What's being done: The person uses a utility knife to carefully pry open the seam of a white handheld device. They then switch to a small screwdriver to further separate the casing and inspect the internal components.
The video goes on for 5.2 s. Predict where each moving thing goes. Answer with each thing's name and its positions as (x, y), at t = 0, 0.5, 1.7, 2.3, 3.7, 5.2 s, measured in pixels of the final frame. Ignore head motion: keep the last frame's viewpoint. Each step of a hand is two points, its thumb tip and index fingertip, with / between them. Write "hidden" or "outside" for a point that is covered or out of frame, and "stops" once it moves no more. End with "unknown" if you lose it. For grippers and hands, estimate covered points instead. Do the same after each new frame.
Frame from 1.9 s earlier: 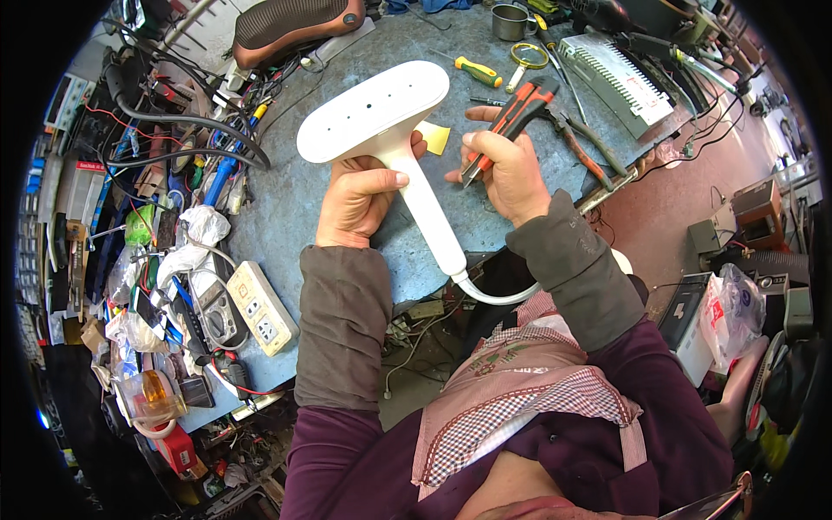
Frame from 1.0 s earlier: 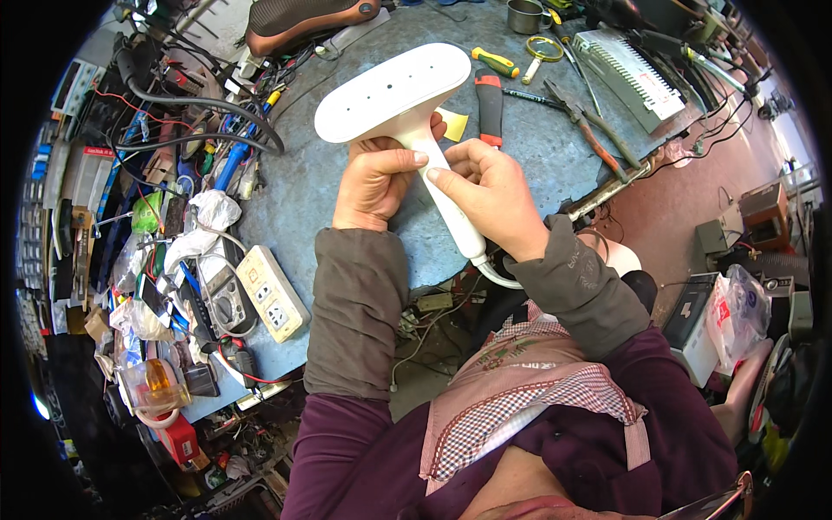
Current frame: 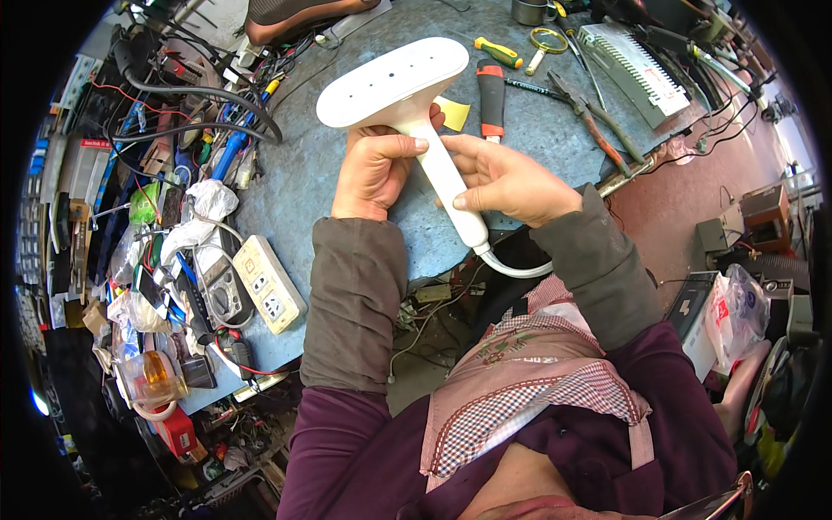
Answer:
left hand: (423, 147)/(415, 89) (444, 154)/(451, 113) (438, 153)/(448, 113) (437, 153)/(447, 113) stops
right hand: (452, 198)/(430, 147) (458, 199)/(442, 136) (458, 178)/(438, 138) (453, 166)/(438, 139) (460, 166)/(438, 152) (464, 171)/(439, 151)

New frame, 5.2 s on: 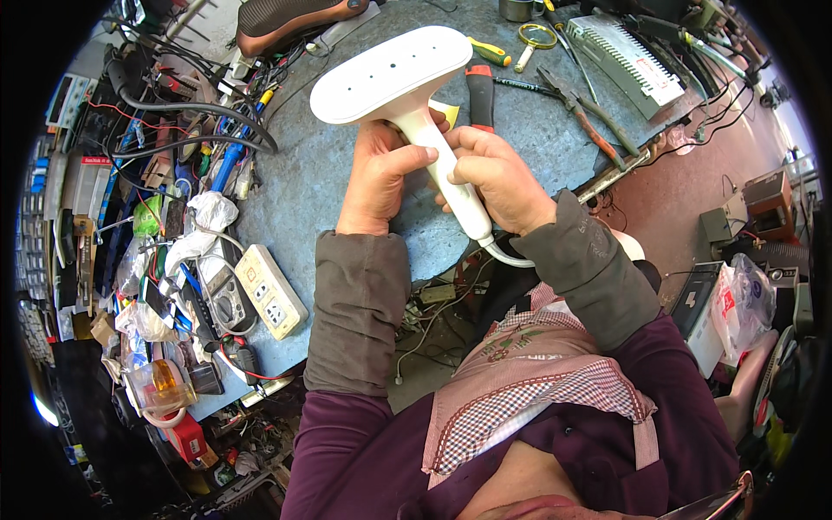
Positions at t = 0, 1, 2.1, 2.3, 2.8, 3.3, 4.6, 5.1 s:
white handheld garment steamer head: (420, 126) (418, 128) (386, 132) (383, 132) (398, 132) (401, 134) stops
orange and black utility knife: (481, 101) (481, 101) (481, 101) (478, 101) (491, 77) (482, 116) (480, 113) (477, 110)
left hand: (430, 152)/(431, 111) (428, 153)/(433, 113) (374, 127)/(386, 106) (369, 128)/(381, 106) (387, 117)/(402, 105) (388, 132)/(401, 106) stops
right hand: (455, 173)/(430, 154) (454, 178)/(429, 151) (510, 106)/(513, 95) (482, 121)/(500, 113) (487, 95)/(479, 91) (442, 125)/(436, 108) (440, 125)/(431, 111) (438, 128)/(426, 116)

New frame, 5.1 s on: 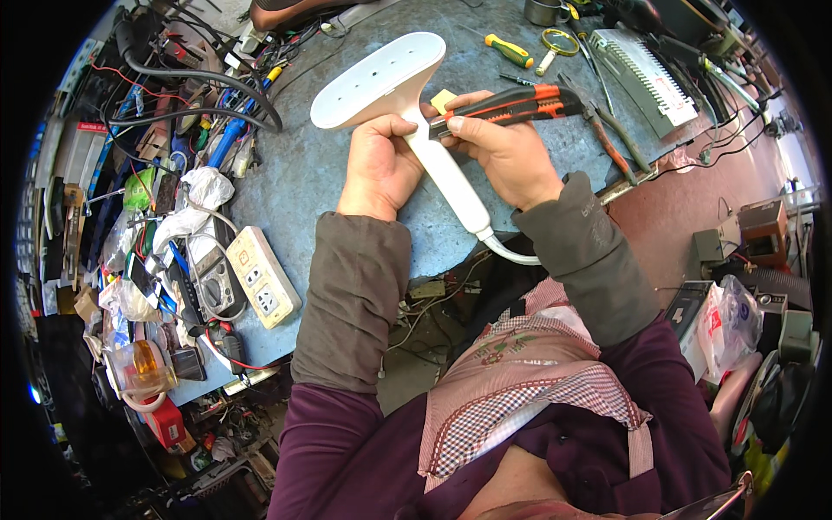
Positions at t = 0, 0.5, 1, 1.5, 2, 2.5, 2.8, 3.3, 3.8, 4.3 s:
orange and black utility knife: (508, 108) (505, 105) (507, 109) (493, 94) (496, 101) (509, 96) (515, 107) (509, 113) stops
left hand: (408, 123)/(422, 99) (407, 124)/(421, 99) (408, 124)/(422, 99) (405, 125)/(419, 98) (416, 137)/(423, 101) (417, 142)/(427, 102) stops
right hand: (457, 121)/(446, 108) (460, 116)/(446, 103) (458, 123)/(447, 106) (452, 110)/(436, 109) (453, 123)/(435, 116) (476, 111)/(476, 115) (473, 123)/(464, 122) (464, 141)/(451, 127) stops

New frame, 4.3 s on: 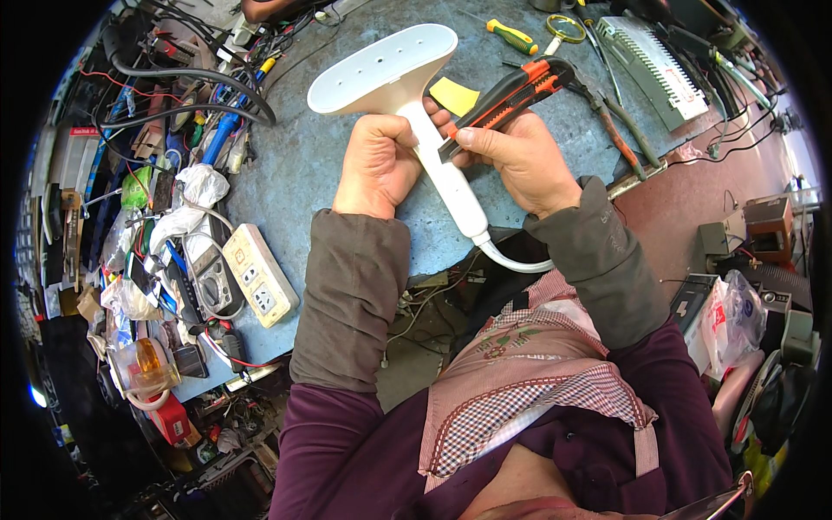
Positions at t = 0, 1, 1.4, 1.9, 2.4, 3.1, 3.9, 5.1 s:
orange and black utility knife: (510, 101) (509, 102) (506, 103) (513, 102) (506, 102) (502, 105) (515, 130) (515, 124)
left hand: (412, 137)/(426, 91) (411, 138)/(427, 91) (411, 139)/(426, 91) (411, 138)/(427, 91) (410, 127)/(424, 91) (404, 121)/(414, 95) (404, 119)/(412, 99) (407, 114)/(412, 101)
right hand: (463, 132)/(449, 116) (462, 134)/(448, 118) (459, 136)/(445, 119) (467, 130)/(450, 115) (459, 136)/(446, 121) (452, 132)/(438, 126) (443, 162)/(445, 153) (446, 155)/(447, 151)

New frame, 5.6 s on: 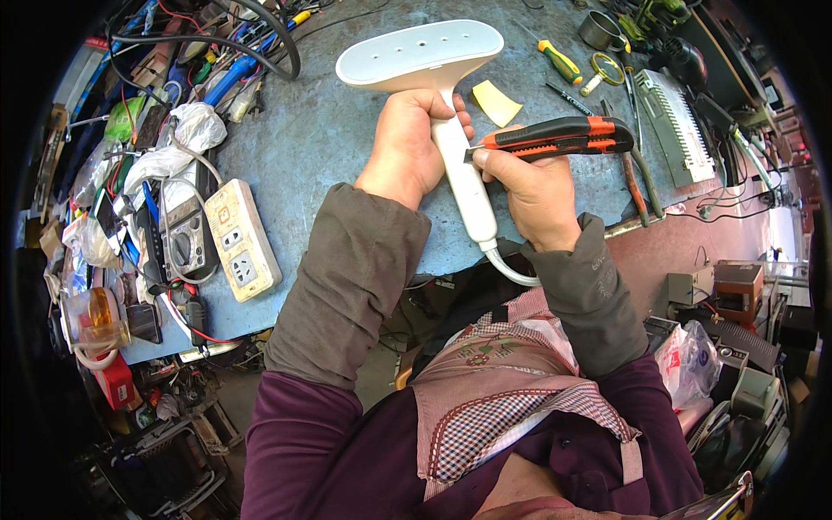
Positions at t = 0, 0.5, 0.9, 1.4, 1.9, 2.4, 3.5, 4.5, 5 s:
orange and black utility knife: (553, 139) (554, 141) (553, 135) (553, 136) (554, 137) (542, 121) (543, 123) (550, 130) (549, 131)

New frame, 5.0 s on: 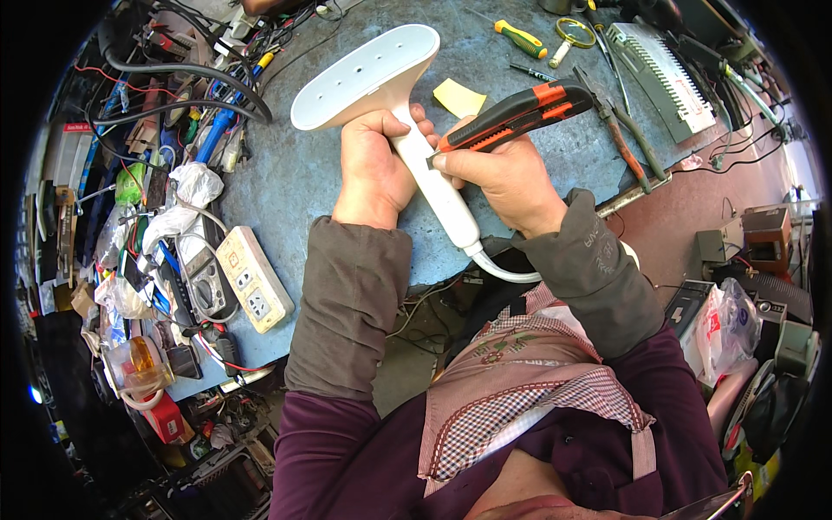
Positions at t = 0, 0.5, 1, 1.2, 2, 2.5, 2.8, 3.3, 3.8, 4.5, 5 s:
orange and black utility knife: (515, 117) (513, 121) (507, 114) (504, 113) (501, 102) (500, 105) (505, 103) (512, 116) (515, 117) (513, 118) (501, 114)

